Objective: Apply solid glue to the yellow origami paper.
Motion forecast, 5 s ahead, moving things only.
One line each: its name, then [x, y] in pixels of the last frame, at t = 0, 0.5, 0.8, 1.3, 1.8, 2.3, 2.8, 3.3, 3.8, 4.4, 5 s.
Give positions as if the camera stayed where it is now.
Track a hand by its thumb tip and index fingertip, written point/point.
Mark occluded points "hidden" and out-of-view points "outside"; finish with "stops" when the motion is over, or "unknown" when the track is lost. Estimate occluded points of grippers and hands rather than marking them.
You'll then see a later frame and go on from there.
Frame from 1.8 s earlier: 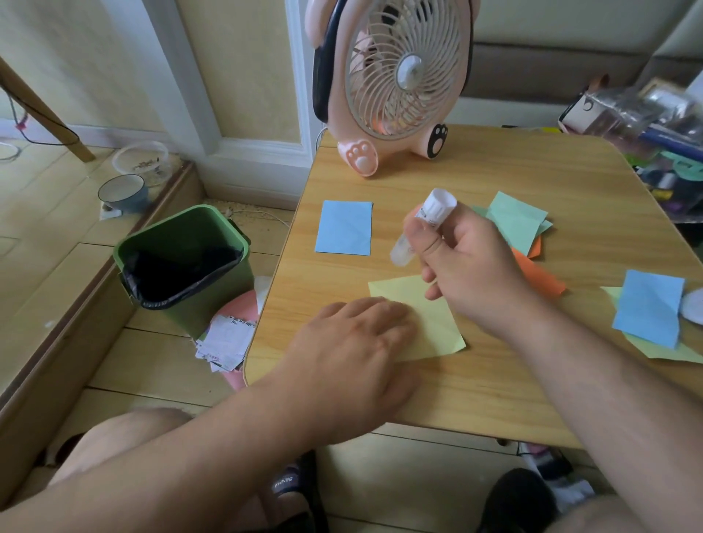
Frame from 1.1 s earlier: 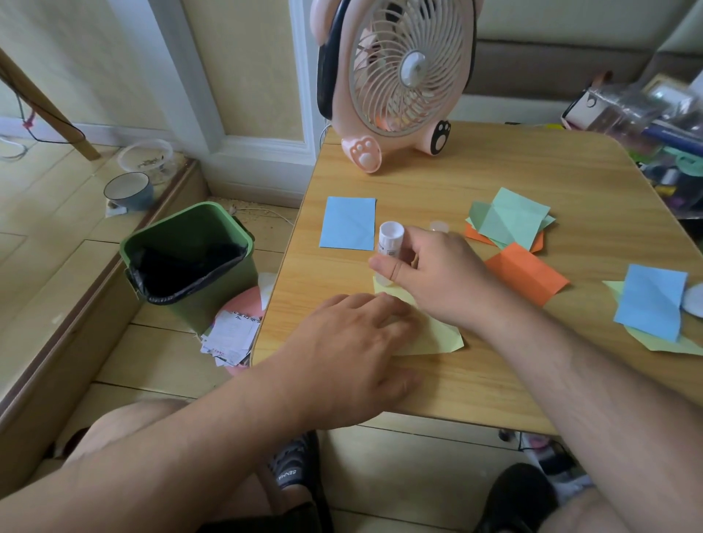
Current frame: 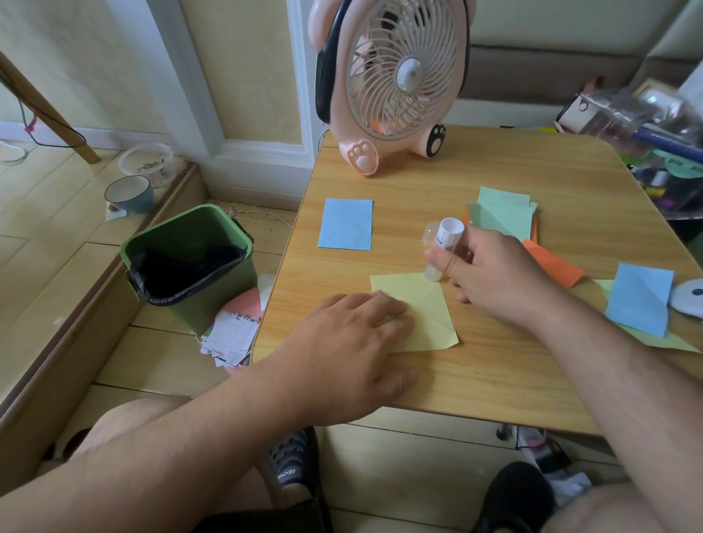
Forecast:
white glue stick: [444, 246] [413, 240] [392, 255] [407, 255] [445, 255] [445, 242] [389, 261] [413, 262] [446, 262] [448, 248] [391, 269]
left hand: [410, 368]/[403, 320] [409, 371]/[403, 324] [410, 370]/[405, 324] [410, 368]/[404, 318] [410, 371]/[405, 318] [420, 377]/[409, 334] [427, 392]/[413, 334] [424, 394]/[411, 333] [423, 392]/[413, 332] [434, 402]/[408, 332] [437, 402]/[415, 338]
right hand: [427, 249]/[436, 258] [398, 239]/[405, 257] [377, 256]/[388, 273] [390, 261]/[409, 274] [430, 261]/[444, 273] [428, 240]/[432, 253] [375, 266]/[392, 280] [398, 268]/[413, 281] [429, 266]/[440, 277] [431, 253]/[444, 271] [377, 274]/[395, 285]

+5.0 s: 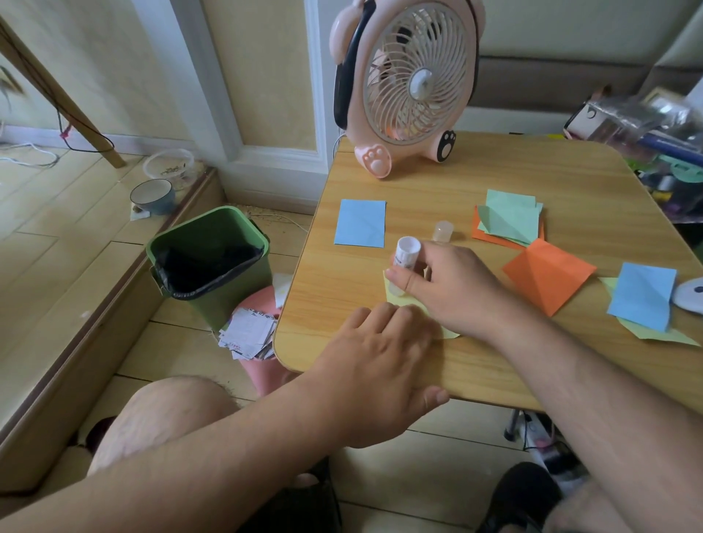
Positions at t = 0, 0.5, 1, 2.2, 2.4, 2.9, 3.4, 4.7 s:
white glue stick: [403, 263] [433, 264] [462, 260] [420, 266] [440, 266] [463, 266] [435, 251] [410, 256]
right hand: [390, 266]/[407, 278] [419, 268]/[432, 279] [447, 264]/[456, 278] [407, 272]/[422, 283] [425, 273]/[442, 281] [449, 274]/[457, 280] [420, 253]/[422, 271] [395, 261]/[409, 275]

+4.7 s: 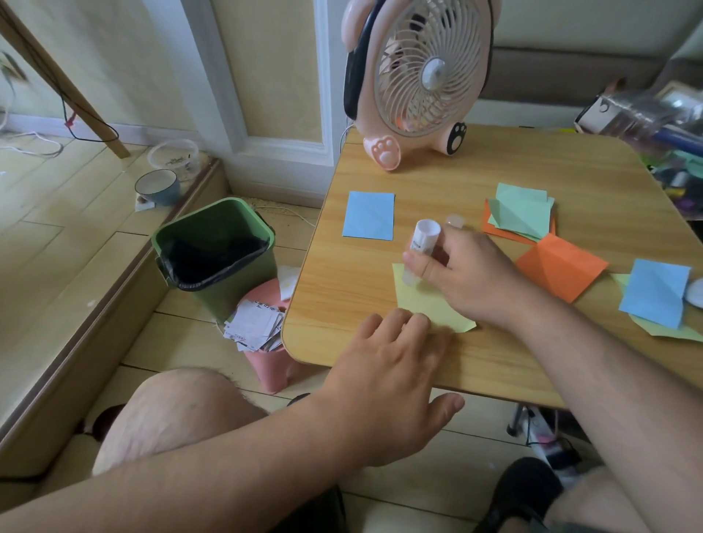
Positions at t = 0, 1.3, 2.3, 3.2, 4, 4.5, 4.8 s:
white glue stick: [421, 249] [472, 262] [420, 270] [476, 270] [425, 270] [425, 276] [455, 275]
right hand: [406, 254]/[420, 269] [457, 270]/[469, 280] [406, 277]/[418, 283] [461, 277]/[469, 287] [411, 277]/[420, 285] [413, 285]/[420, 288] [441, 285]/[446, 290]

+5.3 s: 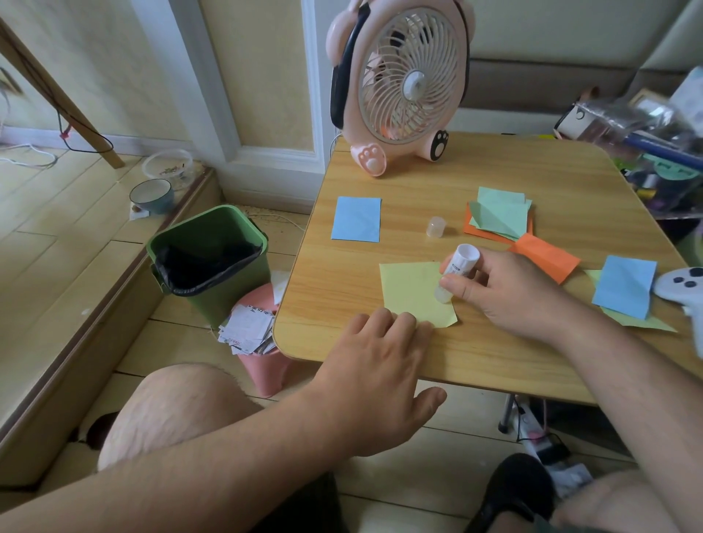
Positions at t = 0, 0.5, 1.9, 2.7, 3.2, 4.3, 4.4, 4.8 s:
white glue stick: [457, 271] [465, 268] [445, 274] [468, 267] [407, 281] [469, 280] [470, 280] [444, 275]
yellow origami paper square: [417, 295] [418, 294] [415, 296] [418, 295] [410, 310] [418, 295] [418, 296] [413, 298]
left hand: [443, 384]/[416, 331] [444, 379]/[418, 331] [441, 382]/[415, 336] [446, 383]/[417, 338] [438, 383]/[413, 341] [440, 378]/[416, 337] [440, 379]/[417, 336] [444, 397]/[436, 340]
right hand: [443, 279]/[444, 283] [450, 272]/[454, 285] [430, 275]/[430, 282] [454, 268]/[453, 280] [394, 285]/[392, 286] [456, 284]/[451, 286] [458, 284]/[453, 287] [431, 276]/[428, 278]

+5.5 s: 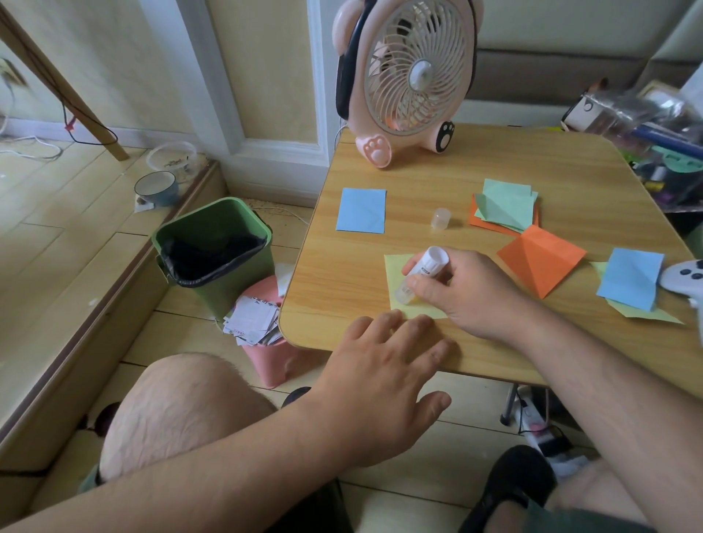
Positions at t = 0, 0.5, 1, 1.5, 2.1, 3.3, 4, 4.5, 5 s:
white glue stick: [422, 274] [462, 275] [475, 274] [443, 267] [422, 279] [486, 273] [428, 278] [422, 283] [463, 284]
yellow origami paper square: [400, 280] [422, 286] [422, 285] [413, 287] [399, 281] [423, 286] [403, 283] [399, 281] [422, 286]
left hand: [443, 391]/[437, 344] [446, 391]/[437, 344] [447, 391]/[438, 345] [452, 397]/[438, 345] [447, 401]/[435, 342] [450, 392]/[436, 345] [412, 401]/[408, 353] [422, 408]/[412, 343] [405, 413]/[380, 376]
right hand: [410, 278]/[408, 279] [448, 278]/[446, 278] [461, 278]/[458, 280] [428, 271]/[425, 270] [410, 286]/[407, 285] [472, 274]/[468, 283] [414, 280]/[413, 282] [410, 286]/[410, 286] [450, 288]/[448, 288]

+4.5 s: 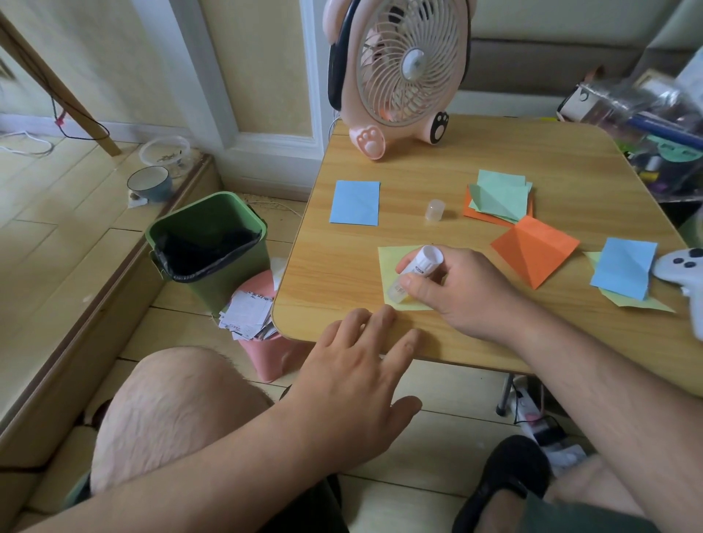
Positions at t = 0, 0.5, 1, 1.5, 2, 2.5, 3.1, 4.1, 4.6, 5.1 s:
white glue stick: [415, 274] [456, 274] [474, 272] [441, 262] [415, 278] [440, 278] [466, 277] [417, 281] [447, 280] [443, 269]
yellow origami paper square: [392, 273] [415, 277] [416, 278] [408, 277] [393, 270] [408, 276] [415, 277] [395, 271] [412, 273] [409, 276]
left hand: [415, 398]/[405, 334] [399, 404]/[374, 368] [396, 413]/[371, 401] [395, 417]/[369, 399] [393, 421]/[370, 400] [408, 382]/[400, 325] [388, 296]/[364, 261] [384, 289]/[359, 255] [390, 296]/[360, 255] [388, 290]/[352, 264]
right hand: [403, 277]/[403, 278] [443, 278]/[441, 279] [462, 276]/[458, 279] [426, 264]/[421, 265] [403, 284]/[402, 282] [427, 283]/[425, 283] [452, 281]/[446, 280] [406, 283]/[399, 280] [430, 284]/[428, 285] [431, 271]/[419, 266]

